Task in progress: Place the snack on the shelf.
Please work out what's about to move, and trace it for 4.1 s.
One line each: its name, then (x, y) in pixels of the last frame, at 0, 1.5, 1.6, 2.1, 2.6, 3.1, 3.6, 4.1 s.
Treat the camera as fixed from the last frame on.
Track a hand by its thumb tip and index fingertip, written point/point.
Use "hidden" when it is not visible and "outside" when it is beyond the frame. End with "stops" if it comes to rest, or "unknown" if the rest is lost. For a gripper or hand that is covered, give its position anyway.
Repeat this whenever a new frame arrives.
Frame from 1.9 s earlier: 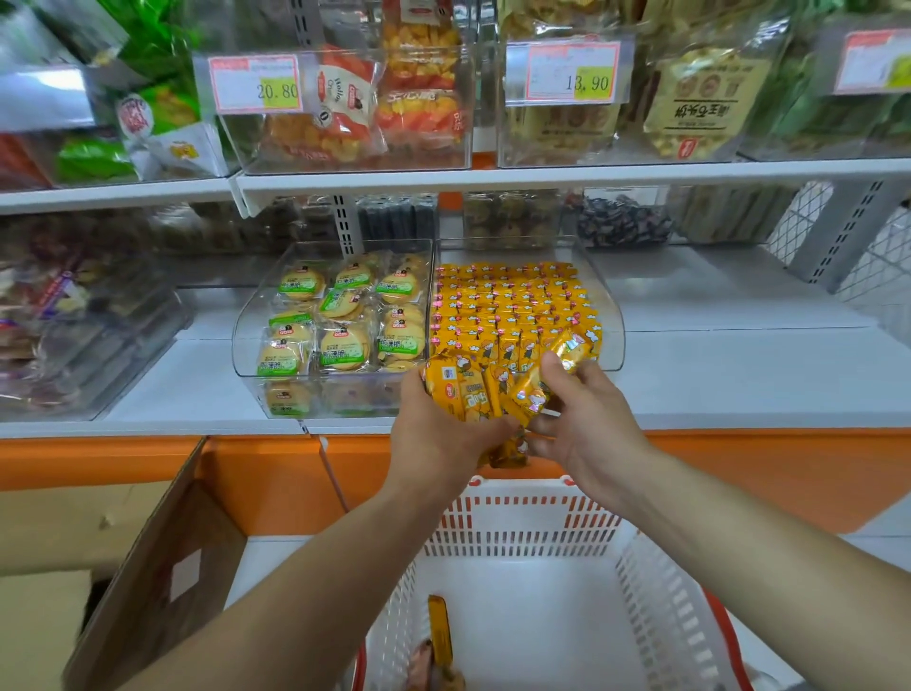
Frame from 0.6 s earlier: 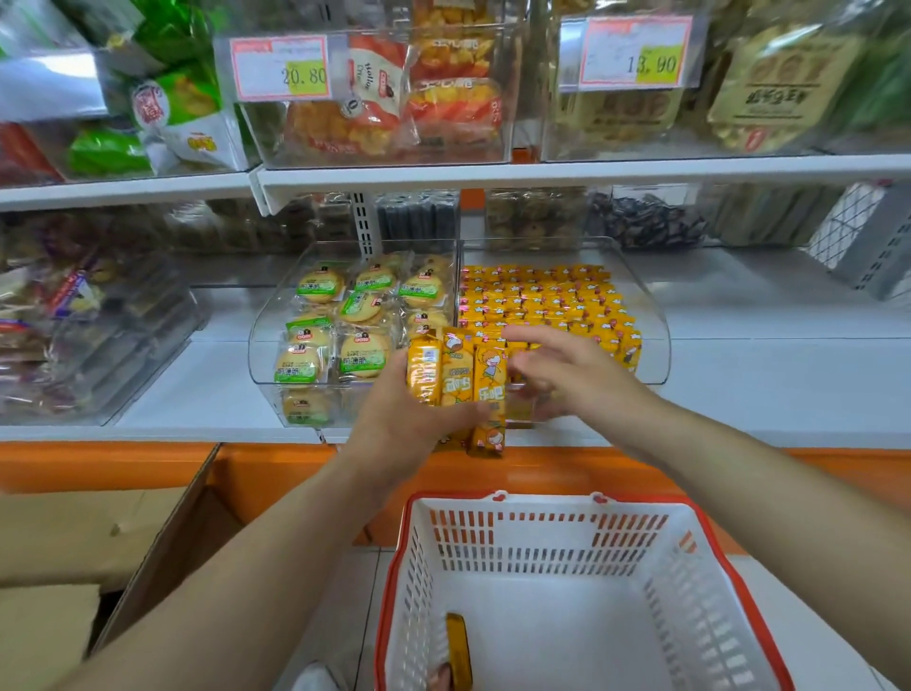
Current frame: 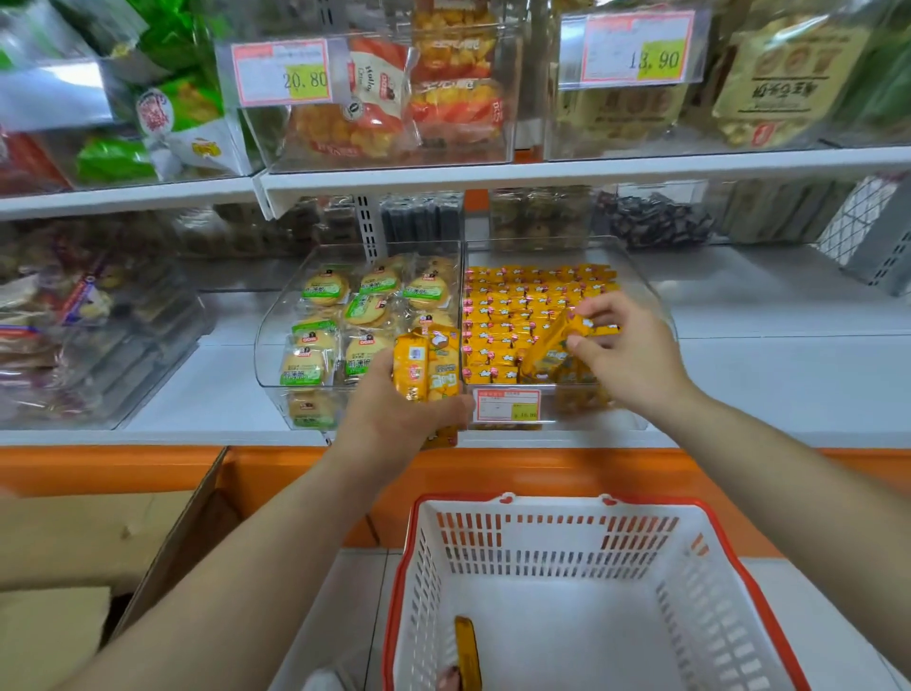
yellow snack packet: (557, 345) (533, 362) (533, 361) (536, 360) (533, 364) (535, 370) (547, 366) hidden
yellow snack packet: (443, 372) (477, 385) (476, 384) (477, 382) (472, 388) (472, 380) (493, 377) (571, 384)
yellow snack packet: (410, 370) (448, 377) (447, 376) (448, 374) (443, 377) (443, 374) (462, 372) (511, 389)
left hand: (473, 404)/(442, 366) (505, 412)/(472, 366) (504, 410)/(471, 366) (504, 409)/(471, 365) (499, 410)/(466, 366) (497, 403)/(465, 365) (522, 394)/(494, 368) (549, 400)/(542, 378)
right hand: (568, 336)/(574, 313) (512, 335)/(535, 362) (512, 338)/(554, 355) (520, 340)/(521, 338) (514, 360)/(531, 350) (529, 369)/(532, 353) (534, 358)/(548, 347) (572, 364)/(581, 335)

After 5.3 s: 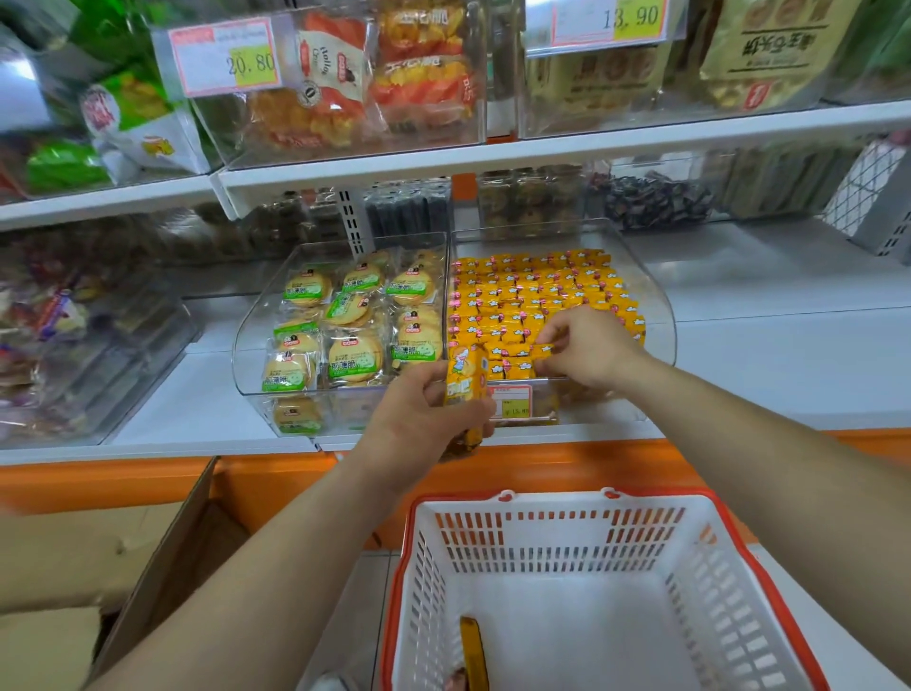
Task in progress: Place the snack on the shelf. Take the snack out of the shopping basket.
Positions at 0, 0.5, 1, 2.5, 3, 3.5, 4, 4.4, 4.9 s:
yellow snack packet: (465, 388) (518, 393) (545, 370) (561, 350) (548, 361) (553, 364) hidden hidden hidden
left hand: (495, 401)/(484, 374) (551, 424)/(519, 374) (540, 374)/(510, 354) (531, 331)/(536, 334) (529, 338)/(527, 338) (516, 374)/(520, 334) (521, 390)/(527, 358) (485, 387)/(441, 334) (491, 385)/(445, 337)
right hand: (534, 363)/(539, 351) (540, 357)/(522, 335) (567, 357)/(568, 333) (560, 337)/(559, 326) (541, 352)/(540, 349) (553, 349)/(557, 347) (541, 378)/(537, 351) (506, 372)/(550, 383) (509, 374)/(549, 384)

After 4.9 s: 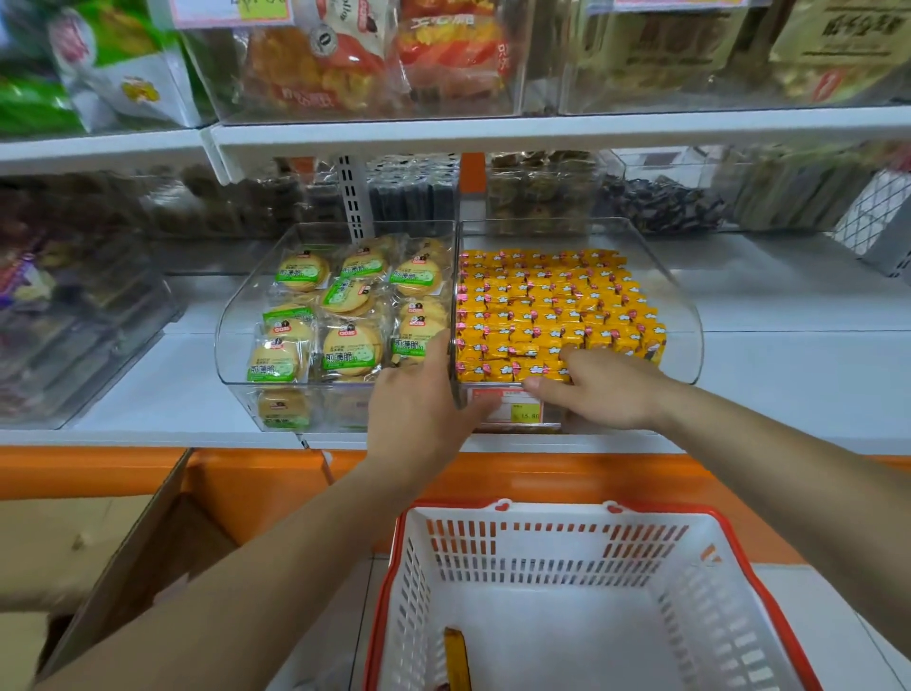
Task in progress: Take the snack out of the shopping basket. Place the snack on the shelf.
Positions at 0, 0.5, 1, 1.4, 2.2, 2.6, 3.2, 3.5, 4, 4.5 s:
yellow snack packet: (455, 661) (455, 661) (455, 661) (483, 661) outside (522, 623) (595, 482) (600, 465) (559, 453) (545, 450)
yellow snack packet: hidden outside outside outside outside (537, 686) (648, 563) (692, 560) (629, 489) (612, 476)
yellow snack packet: hidden outside outside outside outside (589, 656) (706, 537) (762, 516) (708, 470) (715, 460)
yellow snack packet: hidden outside outside outside outside outside (662, 592) (692, 575) (649, 512) (642, 481)
left hand: (502, 388)/(453, 332) (530, 488)/(518, 444) (476, 674)/(455, 638) (484, 679)/(471, 646) outside (533, 673)/(526, 645) (612, 486)/(625, 504) (619, 509)/(637, 489) (628, 482)/(584, 453) (607, 466)/(584, 442)
right hand: (525, 378)/(561, 390) (567, 442)/(584, 412) outside outside outside (583, 639)/(575, 670) (653, 480)/(623, 498) (684, 461)/(636, 445) (641, 426)/(630, 411) (644, 443)/(635, 399)

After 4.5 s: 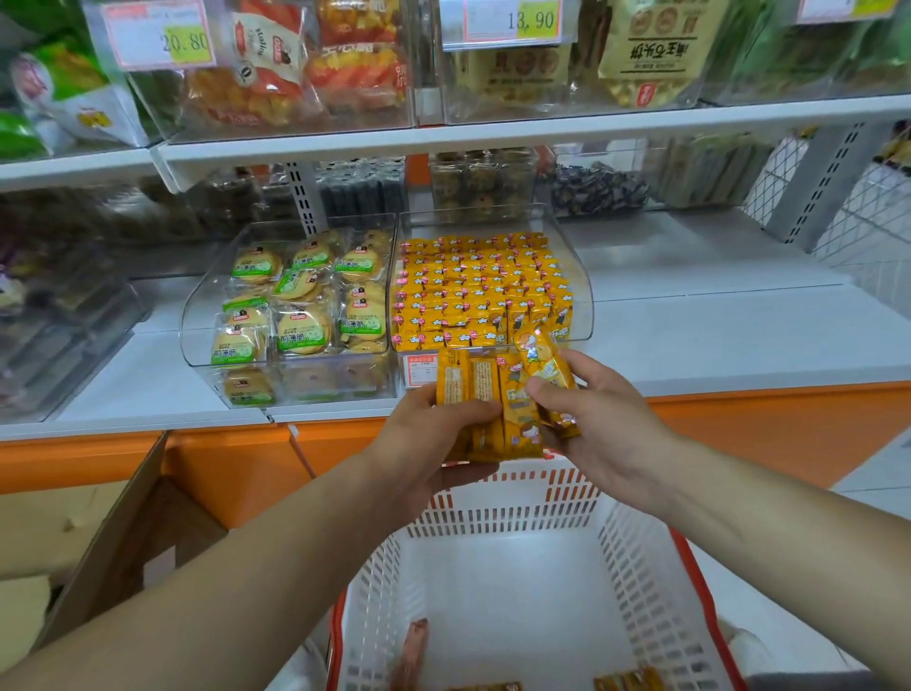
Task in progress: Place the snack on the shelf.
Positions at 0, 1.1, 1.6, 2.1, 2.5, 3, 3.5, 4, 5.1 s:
yellow snack packet: (454, 395) (422, 366) (397, 340) (376, 338) (390, 339) (396, 341) (425, 341) (411, 338) (408, 337)
yellow snack packet: (484, 399) (445, 389) (415, 362) (386, 359) (402, 358) (411, 359) (446, 359) (436, 343) (432, 341)
yellow snack packet: (551, 379) (543, 361) (536, 276) (499, 310) (506, 309) (506, 314) hidden hidden hidden
yellow snack packet: (520, 407) (476, 388) (447, 369) (424, 370) (436, 371) (443, 368) (477, 353) (564, 290) (508, 352)
left hand: (499, 401)/(488, 387) (488, 370)/(467, 365) (459, 354)/(435, 339) (439, 353)/(421, 343) (450, 353)/(429, 340) (453, 351)/(432, 343) (483, 337)/(473, 339) (456, 346)/(440, 335) (453, 348)/(437, 333)
right hand: (523, 380)/(523, 349) (521, 346)/(511, 347) (530, 280)/(554, 245) (491, 320)/(494, 290) (498, 306)/(499, 299) (507, 314)/(506, 306) (472, 380)/(474, 322) (557, 287)/(582, 245) (502, 329)/(496, 328)

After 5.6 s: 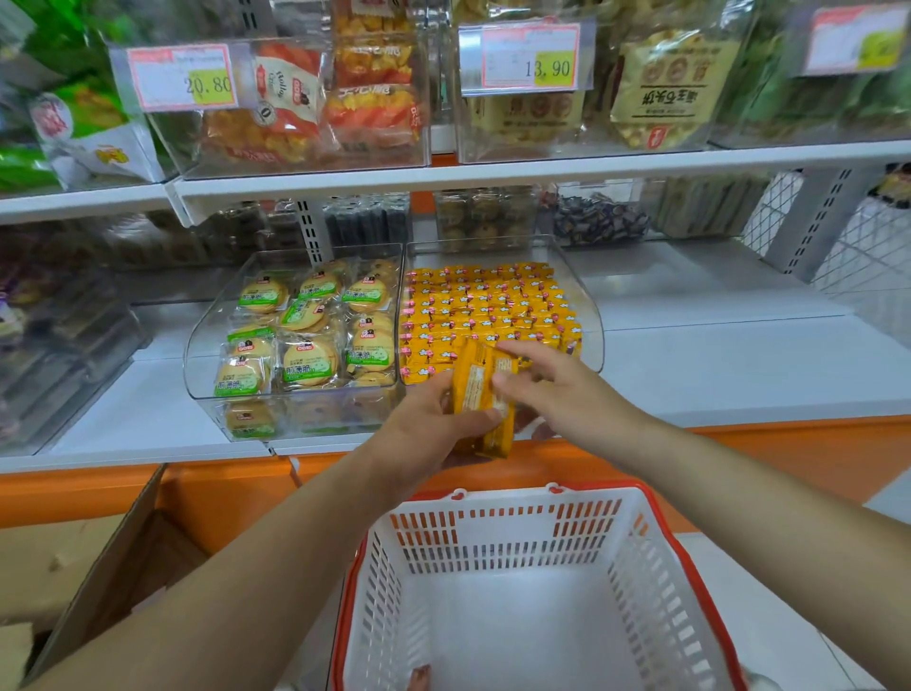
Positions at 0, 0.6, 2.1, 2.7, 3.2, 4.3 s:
yellow snack packet: (471, 385) (476, 395) (483, 395) (507, 384) (551, 392) (537, 379)
yellow snack packet: (500, 398) (536, 387) hidden hidden hidden hidden
left hand: (499, 410)/(500, 381) (509, 408)/(510, 389) (509, 418)/(492, 389) (520, 395)/(501, 372) (549, 371)/(525, 340) (527, 343)/(531, 349)
right hand: (495, 371)/(492, 342) (559, 381)/(548, 343) (490, 369)/(495, 370) (536, 360)/(531, 340) (552, 348)/(536, 315) (538, 360)/(536, 362)

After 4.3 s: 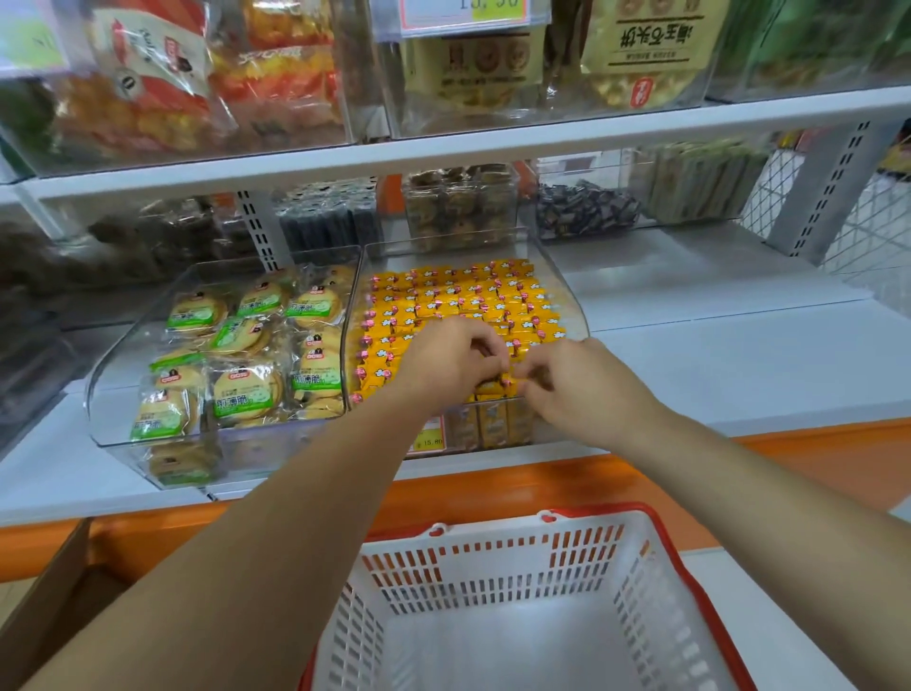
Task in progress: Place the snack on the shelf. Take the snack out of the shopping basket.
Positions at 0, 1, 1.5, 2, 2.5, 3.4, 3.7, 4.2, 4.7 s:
yellow snack packet: hidden outside outside outside outside outside outside (538, 670) (659, 683)
yellow snack packet: hidden outside outside outside outside outside outside (440, 597) (428, 576)
yellow snack packet: hidden outside outside outside outside outside outside (464, 624) (460, 631)
pink snack packet: outside outside outside outside outside outside outside (491, 661) (564, 609)
left hand: (502, 356)/(507, 363) (498, 684)/(488, 661) outside outside outside outside outside (487, 622)/(472, 603) (470, 541)/(496, 563)
right hand: (514, 377)/(512, 378) (567, 666)/(569, 646) outside outside outside outside outside (493, 639)/(495, 631) (555, 580)/(522, 537)

